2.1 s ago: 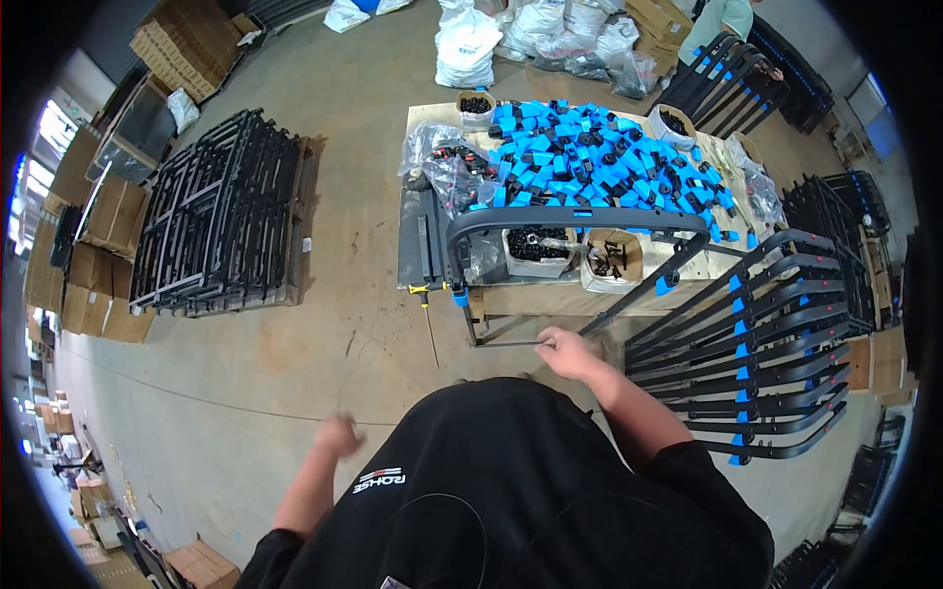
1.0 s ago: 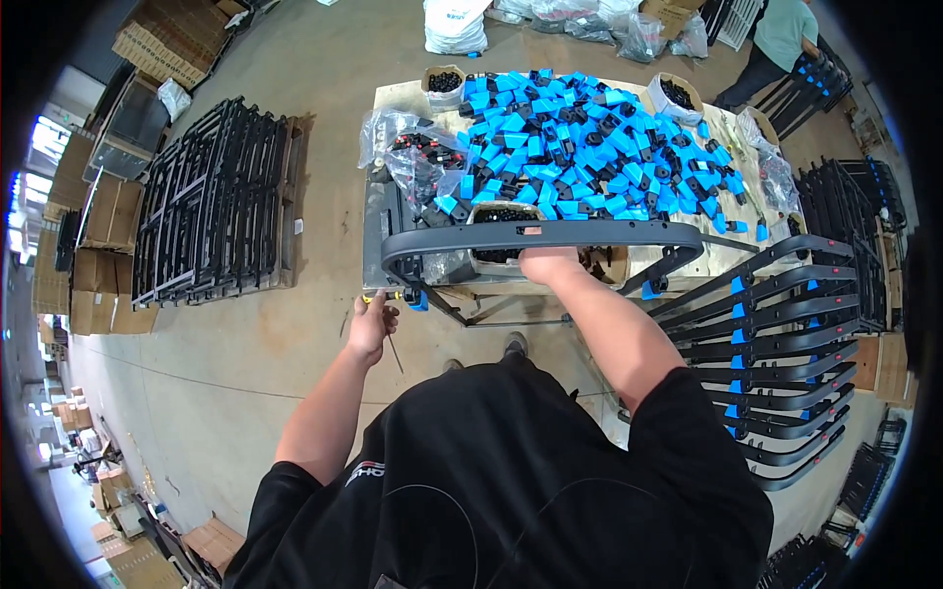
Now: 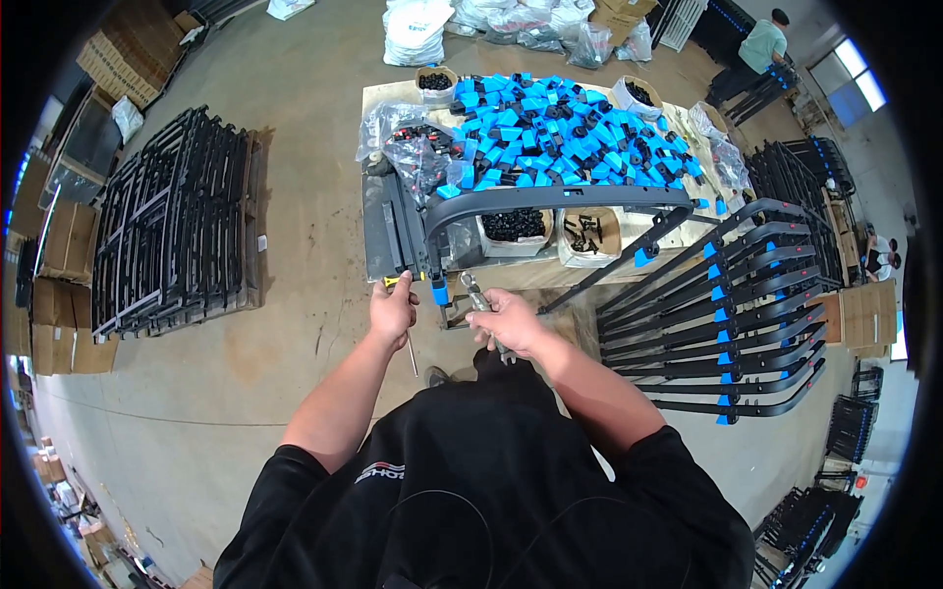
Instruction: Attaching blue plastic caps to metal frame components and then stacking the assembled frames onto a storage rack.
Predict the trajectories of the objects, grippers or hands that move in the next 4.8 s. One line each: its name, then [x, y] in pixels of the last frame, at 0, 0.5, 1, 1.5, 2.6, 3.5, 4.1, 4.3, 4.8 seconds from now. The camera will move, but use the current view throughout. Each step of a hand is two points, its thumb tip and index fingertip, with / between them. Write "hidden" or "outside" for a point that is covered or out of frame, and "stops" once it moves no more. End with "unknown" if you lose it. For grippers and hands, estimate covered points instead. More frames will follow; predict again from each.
silver ratchet wrench: [485, 314] [452, 294] [458, 308] [454, 305] [451, 312] [457, 305] [449, 318] [451, 315] [498, 311]
left hand: [407, 272]/[402, 282] [403, 273]/[400, 282] [404, 275]/[401, 284] [407, 276]/[404, 284] [423, 312]/[416, 320] [425, 324]/[420, 329] [426, 309]/[416, 312] [428, 305]/[418, 309] [413, 283]/[406, 287]
right hand: [470, 310]/[473, 313] [448, 302]/[454, 293] [447, 316]/[454, 295] [446, 323]/[453, 300] [448, 327]/[456, 311] [450, 324]/[462, 308] [435, 336]/[450, 322] [435, 334]/[446, 328] [488, 300]/[486, 308]

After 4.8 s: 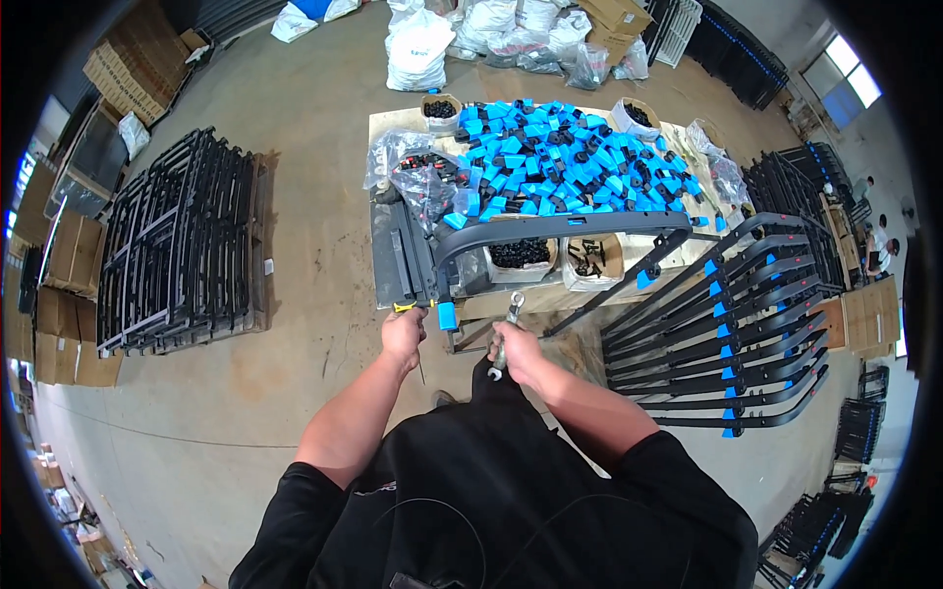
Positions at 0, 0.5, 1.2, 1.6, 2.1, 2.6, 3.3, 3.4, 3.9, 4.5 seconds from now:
black U-shaped metal frame with blue caps: [563, 224] [563, 224] [537, 238] [518, 255] [531, 263] [543, 260] [580, 223] stops
yellow and black T-handle wrench: [410, 315] [399, 299] [560, 128] [527, 164] [531, 166] [707, 168] [651, 273] [657, 275] [686, 284] [661, 268]
silver ratchet wrench: [505, 336] [537, 351] [570, 141] [545, 167] [549, 168] [717, 175] [641, 284] [650, 287] [631, 285] [627, 302]
left hand: [422, 309]/[415, 313] [405, 299]/[417, 301] [457, 308]/[451, 314] [445, 313]/[415, 304] [449, 313]/[437, 303] [452, 331]/[432, 323] [655, 296]/[646, 300] [661, 293]/[655, 300] [639, 276]/[632, 279] [644, 291]/[623, 277]
right hand: [495, 325]/[494, 333] [520, 351]/[506, 335] [569, 153]/[574, 149] [548, 183]/[549, 178] [549, 182]/[553, 181] [681, 182]/[681, 177] [650, 311]/[653, 297] [656, 311]/[656, 297] [680, 282]/[678, 280] [666, 259]/[657, 269]

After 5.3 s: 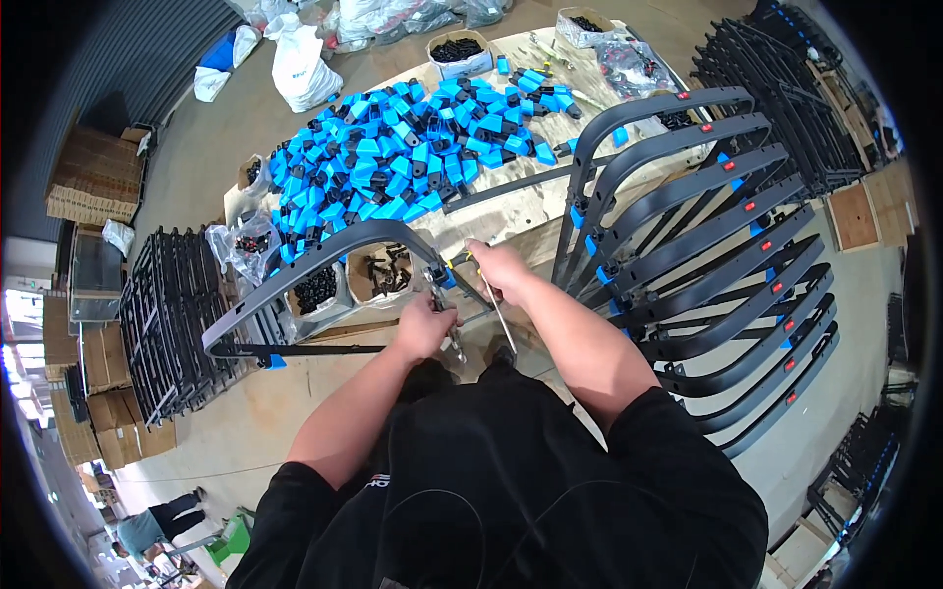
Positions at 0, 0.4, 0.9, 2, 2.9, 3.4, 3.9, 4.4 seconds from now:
yellow and black T-handle wrench: [480, 271] [488, 263] [489, 263] [494, 259] [501, 257] [496, 260] [501, 259] [482, 252]
silver ratchet wrench: [446, 324] [446, 320] [445, 304] [441, 310] [451, 312] [445, 311] [443, 306] [371, 294]
left hand: [452, 309]/[448, 299] [459, 297]/[466, 299] [458, 315]/[445, 309] [462, 307]/[450, 314] [470, 308]/[461, 312] [465, 304]/[447, 301] [468, 306]/[451, 301] [403, 299]/[403, 291]
right hand: [474, 245]/[478, 270] [483, 244]/[478, 261] [477, 243]/[481, 268] [460, 260]/[481, 272] [471, 259]/[493, 265] [476, 284]/[483, 283] [488, 304]/[503, 304] [466, 267]/[477, 243]

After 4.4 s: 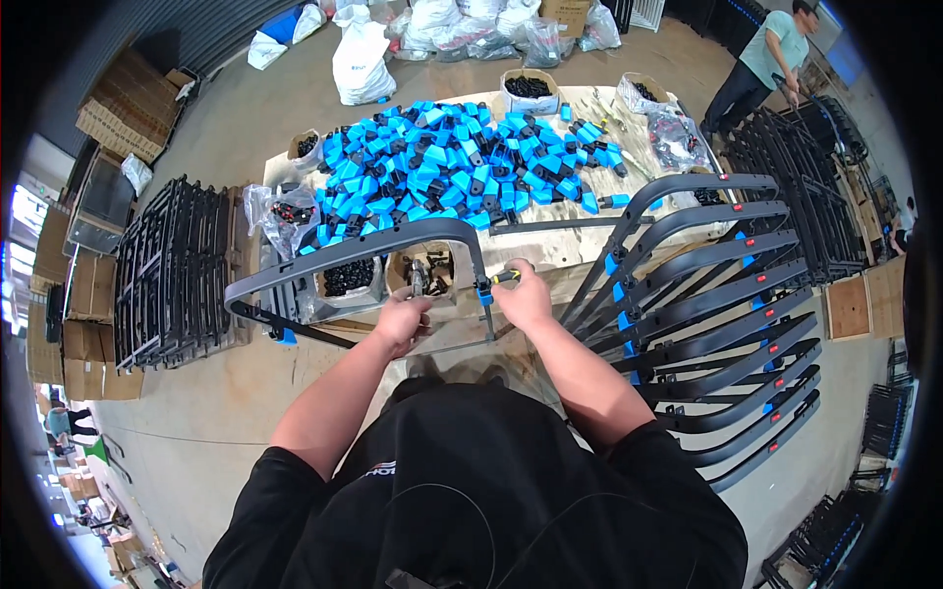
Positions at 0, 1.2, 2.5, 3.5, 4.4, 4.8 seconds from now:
black U-shaped metal frame with blue caps: [348, 250] [326, 265] [311, 265] [346, 278] [350, 261] [337, 269]
yellow and black T-handle wrench: [507, 277] [431, 268] stops
silver ratchet wrench: [417, 290] [375, 293] stops
left hand: [432, 305]/[431, 298] [295, 338]/[285, 332] [284, 342]/[282, 355] [311, 340]/[306, 330] [305, 343]/[297, 329] [310, 342]/[296, 340]
right hand: [497, 287]/[511, 267] [498, 300]/[518, 300] [473, 292]/[491, 310] [492, 312]/[511, 309] [481, 298]/[488, 274] [487, 217]/[496, 201]

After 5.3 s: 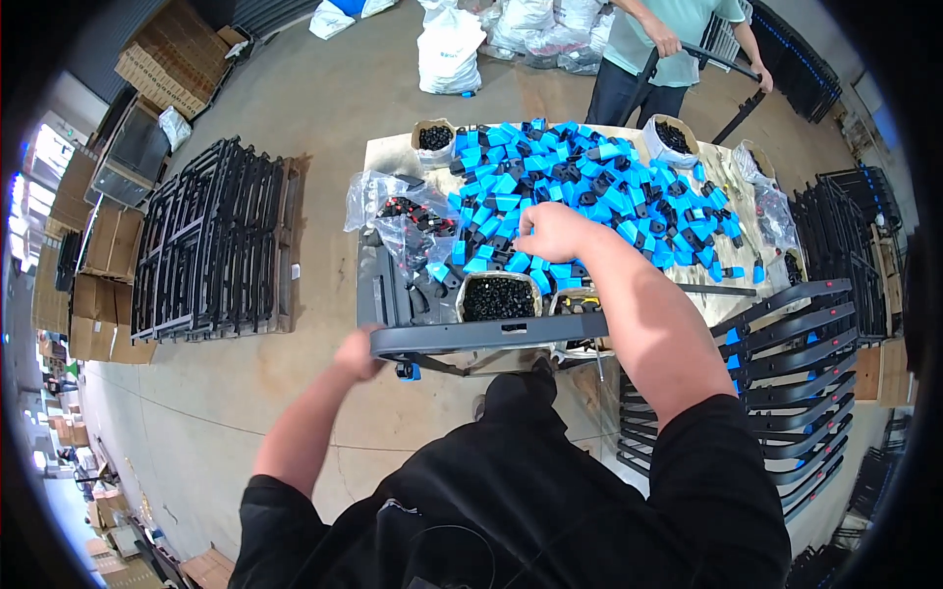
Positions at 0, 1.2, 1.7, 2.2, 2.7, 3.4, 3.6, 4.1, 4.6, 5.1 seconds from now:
black U-shaped metal frame with blue caps: [514, 331] [536, 330] [536, 330] [536, 330] [536, 330] [536, 330] [536, 330] [506, 369] [514, 465] [633, 588]
small red and black plastic insert: hidden [417, 225] [454, 265] [510, 318] [509, 318] [515, 324] [500, 353] stops
left hand: [385, 354]/[388, 336] [415, 237]/[410, 230] [452, 282]/[448, 273] [507, 332]/[512, 315] [504, 335]/[506, 315] [498, 353]/[517, 320] [480, 361]/[490, 312] [401, 352]/[389, 345] [443, 437]/[428, 440] outside
right hand: [523, 248]/[527, 236] [520, 266]/[524, 258] [519, 260]/[526, 251] [521, 253]/[528, 244] [519, 249]/[526, 241] [520, 250]/[527, 244] [526, 248]/[536, 244] [491, 311]/[502, 303] [629, 534]/[644, 518] outside

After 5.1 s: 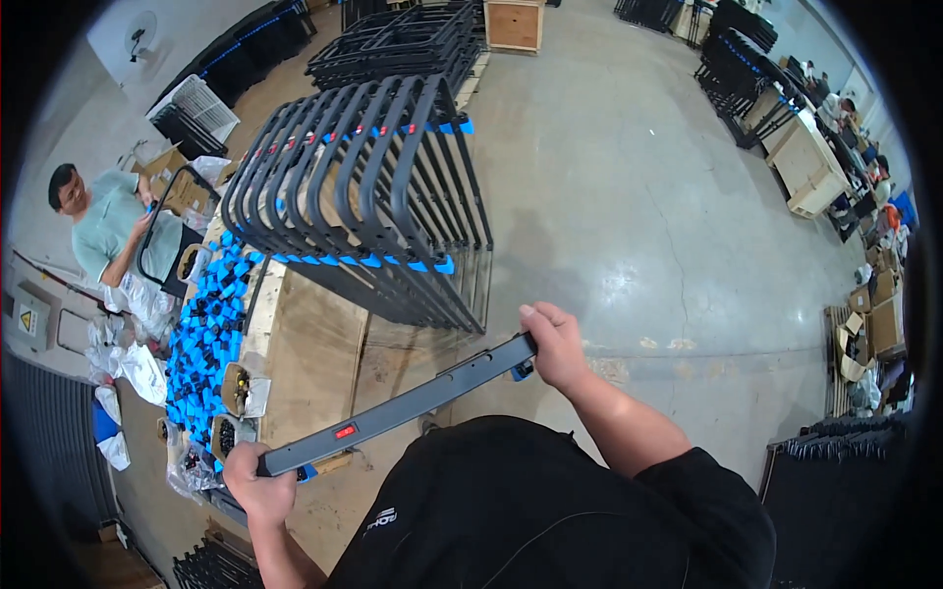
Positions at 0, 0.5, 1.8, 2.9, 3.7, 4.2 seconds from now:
black U-shaped metal frame with blue caps: [398, 411] [489, 306] [449, 202] [458, 206] hidden hidden
left hand: [281, 461]/[269, 461] [364, 340]/[347, 336] [465, 185]/[459, 193] [517, 418]/[526, 433] [502, 510]/[510, 509] [462, 565]/[472, 561]
right hand: [521, 312]/[526, 336] [615, 186]/[616, 211] [458, 78]/[466, 83] [601, 247]/[596, 250] [402, 390]/[406, 386] [297, 532]/[301, 527]

